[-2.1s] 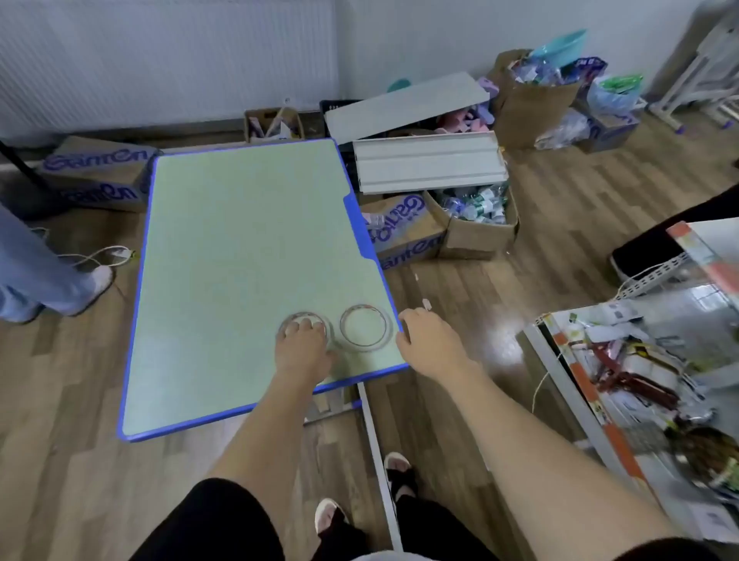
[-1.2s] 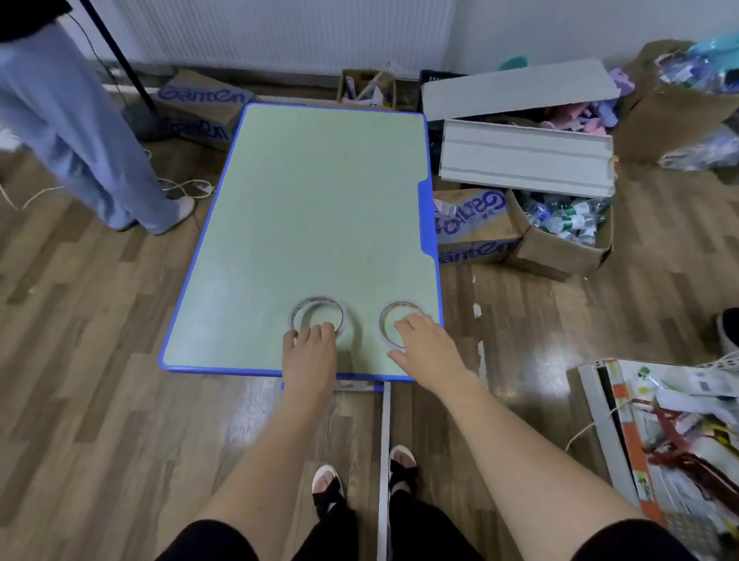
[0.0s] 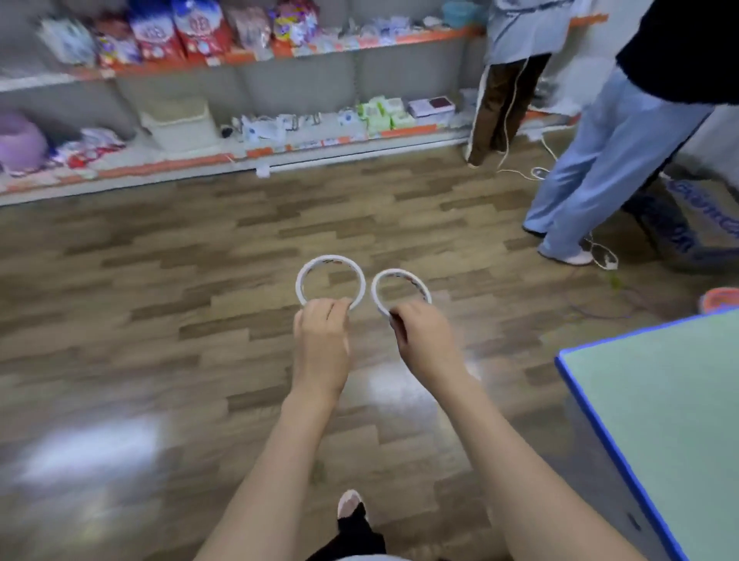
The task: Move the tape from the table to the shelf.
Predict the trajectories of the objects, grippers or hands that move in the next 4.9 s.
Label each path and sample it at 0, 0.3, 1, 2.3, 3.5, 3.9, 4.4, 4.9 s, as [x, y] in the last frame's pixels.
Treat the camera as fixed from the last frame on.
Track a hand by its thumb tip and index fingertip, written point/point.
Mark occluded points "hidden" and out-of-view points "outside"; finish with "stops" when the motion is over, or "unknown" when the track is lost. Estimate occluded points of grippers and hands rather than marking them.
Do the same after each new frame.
white double-sided tape roll: [330, 285] [213, 240] [205, 103] outside outside outside outside outside
white double-sided tape roll: [401, 294] [292, 246] [266, 109] outside outside outside outside outside
left hand: [336, 320]/[345, 306] [230, 265]/[239, 262] [217, 127]/[220, 122] outside outside outside outside outside
right hand: [395, 317]/[399, 330] [289, 262]/[293, 274] [268, 121]/[268, 125] outside outside outside outside outside

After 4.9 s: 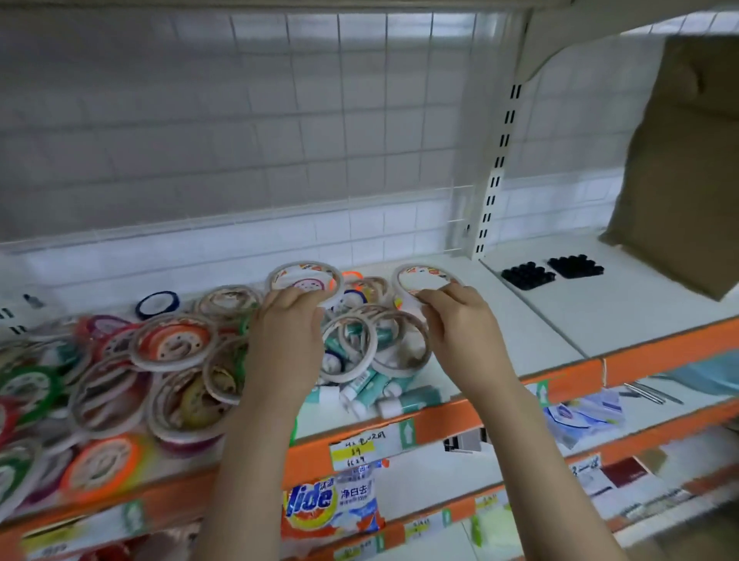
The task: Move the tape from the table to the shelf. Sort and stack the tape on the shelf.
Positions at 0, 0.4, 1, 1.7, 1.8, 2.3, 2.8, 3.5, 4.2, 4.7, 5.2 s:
white double-sided tape roll: [305, 285] [360, 269] [367, 277] [387, 272] [400, 262] [466, 256] [456, 260] stops
white double-sided tape roll: [425, 283] [463, 265] [455, 259] [454, 266] [456, 264] [463, 269] [463, 269] [463, 269] hidden hidden hidden
white double-sided tape roll: [416, 306] [416, 306] [416, 306] [416, 306] [416, 306] [416, 306] [416, 306] [416, 306] [416, 306] [442, 303] [464, 282]
left hand: [312, 313]/[319, 293] [375, 291]/[375, 280] [391, 286]/[380, 279] [413, 280]/[401, 281] [422, 272]/[412, 275] [469, 254]/[466, 252] [466, 265]/[460, 267] [463, 284]/[452, 267] [352, 328]/[339, 324] [389, 305]/[377, 292] [384, 305]/[389, 314]
right hand: [431, 310]/[421, 296] [477, 286]/[463, 277] [465, 265]/[443, 255] [474, 275]/[454, 266] [482, 272]/[466, 261] [563, 296]/[550, 293] [566, 294]/[556, 295] [526, 289]/[513, 275] [429, 316]/[412, 308] [451, 319]/[439, 315] [466, 299]/[458, 297]

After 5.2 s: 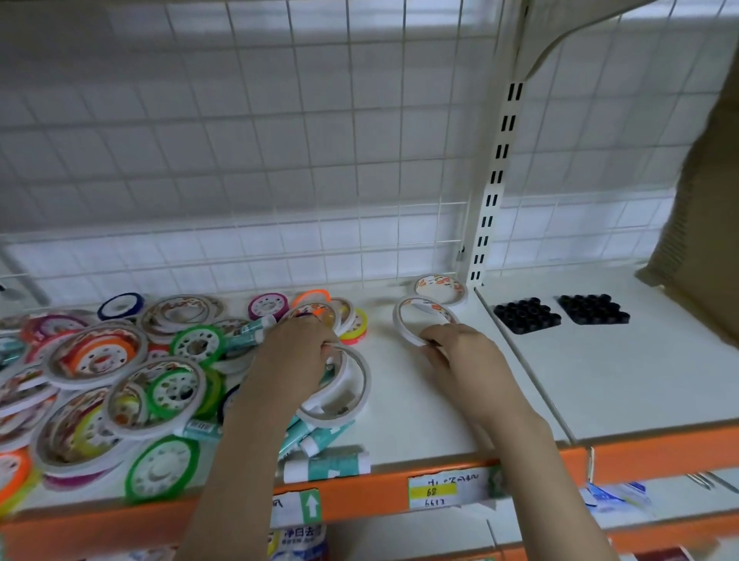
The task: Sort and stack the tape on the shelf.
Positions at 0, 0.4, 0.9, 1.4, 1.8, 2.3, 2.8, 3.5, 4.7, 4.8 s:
white double-sided tape roll: [426, 322] [441, 283] [439, 283] [439, 284] [442, 283] [449, 284] hidden hidden hidden hidden
white double-sided tape roll: [330, 384] [319, 327] [325, 295] [321, 301] [333, 302] [390, 281] [449, 276] [453, 280] [439, 283] [439, 283]
left hand: [326, 339]/[333, 349] [312, 294]/[311, 279] [314, 290]/[320, 285] [319, 298]/[324, 295] [343, 314]/[335, 303] [405, 301]/[398, 292] [453, 294]/[451, 282] [466, 307]/[446, 300] [307, 372]/[287, 388] [294, 366]/[277, 392]
right hand: [425, 343]/[419, 337] [441, 296]/[431, 290] [442, 288]/[423, 280] [438, 298]/[421, 290] [446, 300]/[421, 289] [495, 328]/[496, 321] [513, 339]/[515, 326] [514, 350]/[511, 342] [368, 365]/[356, 346] [369, 363]/[355, 345]

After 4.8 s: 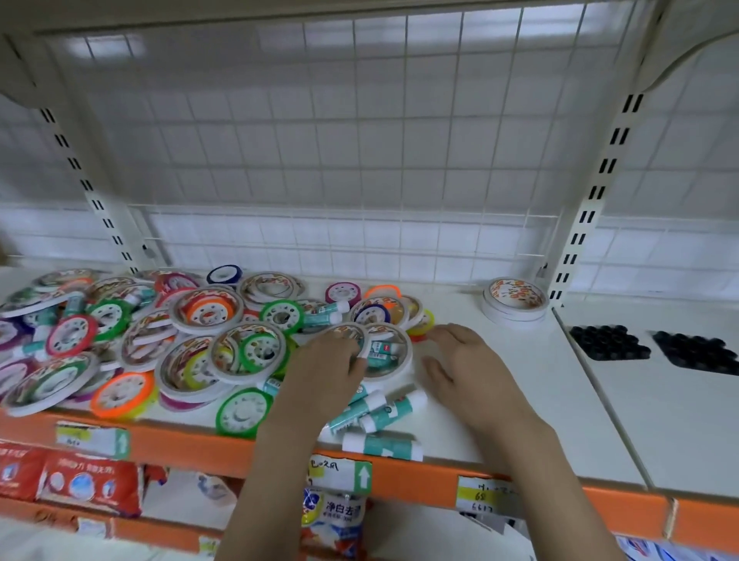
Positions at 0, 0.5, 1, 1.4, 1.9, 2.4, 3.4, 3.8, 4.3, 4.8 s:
white double-sided tape roll: [339, 350] [313, 297] [297, 301] [329, 299] [353, 300] [345, 308] [498, 268] [526, 280] stops
white double-sided tape roll: [380, 352] [374, 352] [374, 350] [429, 324] [523, 279] [518, 287] [534, 288] hidden hidden hidden
left hand: [363, 349]/[345, 368] [327, 310]/[324, 304] [312, 307]/[308, 309] [344, 305]/[338, 303] [367, 305]/[358, 307] [361, 315]/[353, 317] [510, 277]/[507, 270] [536, 288]/[536, 288] [535, 307]/[530, 283] [451, 351]/[438, 327]
right hand: [432, 360]/[421, 341] [401, 345]/[393, 323] [393, 372]/[387, 365] [419, 352]/[418, 346] [516, 289]/[517, 290] [505, 298]/[509, 302] [577, 365]/[585, 346] [581, 364]/[578, 359] [581, 363]/[578, 358] [537, 362]/[546, 343]

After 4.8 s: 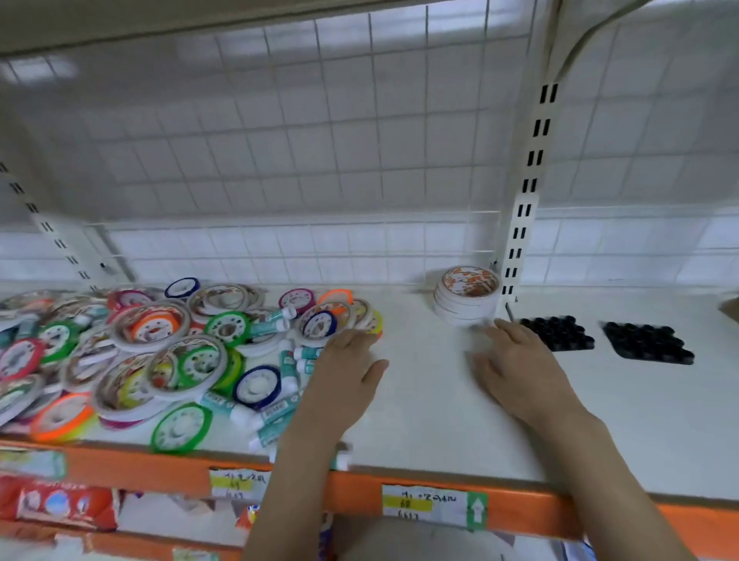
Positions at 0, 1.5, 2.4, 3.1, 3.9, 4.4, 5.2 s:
white double-sided tape roll: [323, 322] [342, 314] [464, 311] [471, 271] [473, 280] [473, 280] hidden
white double-sided tape roll: [352, 315] hidden [348, 319] [332, 308] [359, 293] [459, 262] [473, 273]
left hand: [386, 356]/[378, 331] [287, 328]/[288, 311] [356, 325]/[352, 326] [336, 335]/[336, 329] [365, 310]/[364, 308] [461, 271]/[471, 259] [478, 288]/[473, 287]
right hand: [479, 361]/[491, 340] [348, 337]/[348, 335] [464, 347]/[459, 336] [469, 285]/[465, 274] [507, 336]/[510, 315] [524, 348]/[537, 322] [527, 349]/[538, 319]

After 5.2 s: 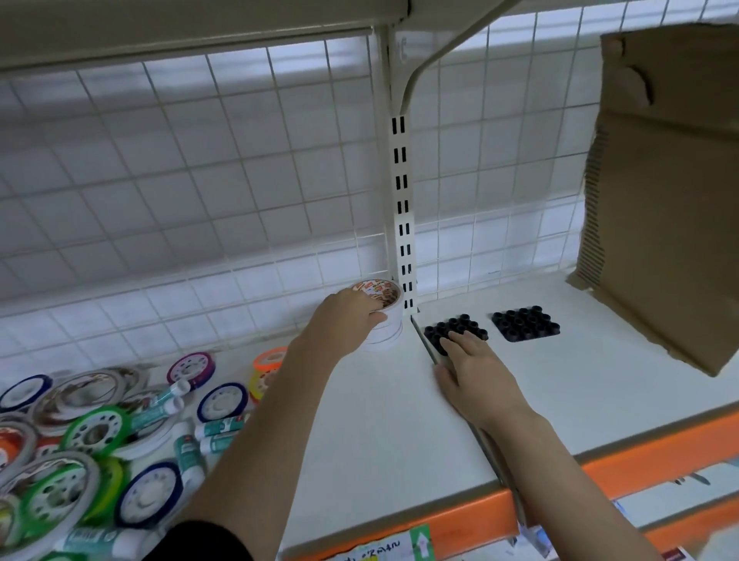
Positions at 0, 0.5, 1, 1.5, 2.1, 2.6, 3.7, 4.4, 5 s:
small orange tape roll: [273, 360] [273, 360] [279, 357] [291, 354] [377, 388] [367, 394] [265, 360] [236, 363] [237, 366]
small yellow tape roll: [263, 383] [263, 383] [263, 383] [263, 383] [278, 383] [268, 390] [117, 413] [107, 421] [226, 353]
left hand: [381, 310]/[377, 309] [296, 383]/[290, 360] [181, 440]/[181, 427] [200, 417]/[198, 408] [287, 384]/[266, 388] [275, 389]/[258, 394] [122, 426]/[121, 399] [112, 430]/[114, 407] [225, 359]/[227, 349]
right hand: [437, 357]/[440, 325] [367, 374]/[373, 350] [275, 363]/[279, 353] [281, 369]/[292, 357] [374, 403]/[376, 382] [364, 410]/[369, 389] [270, 374]/[265, 365] [245, 366]/[245, 361] [297, 388]/[311, 368]

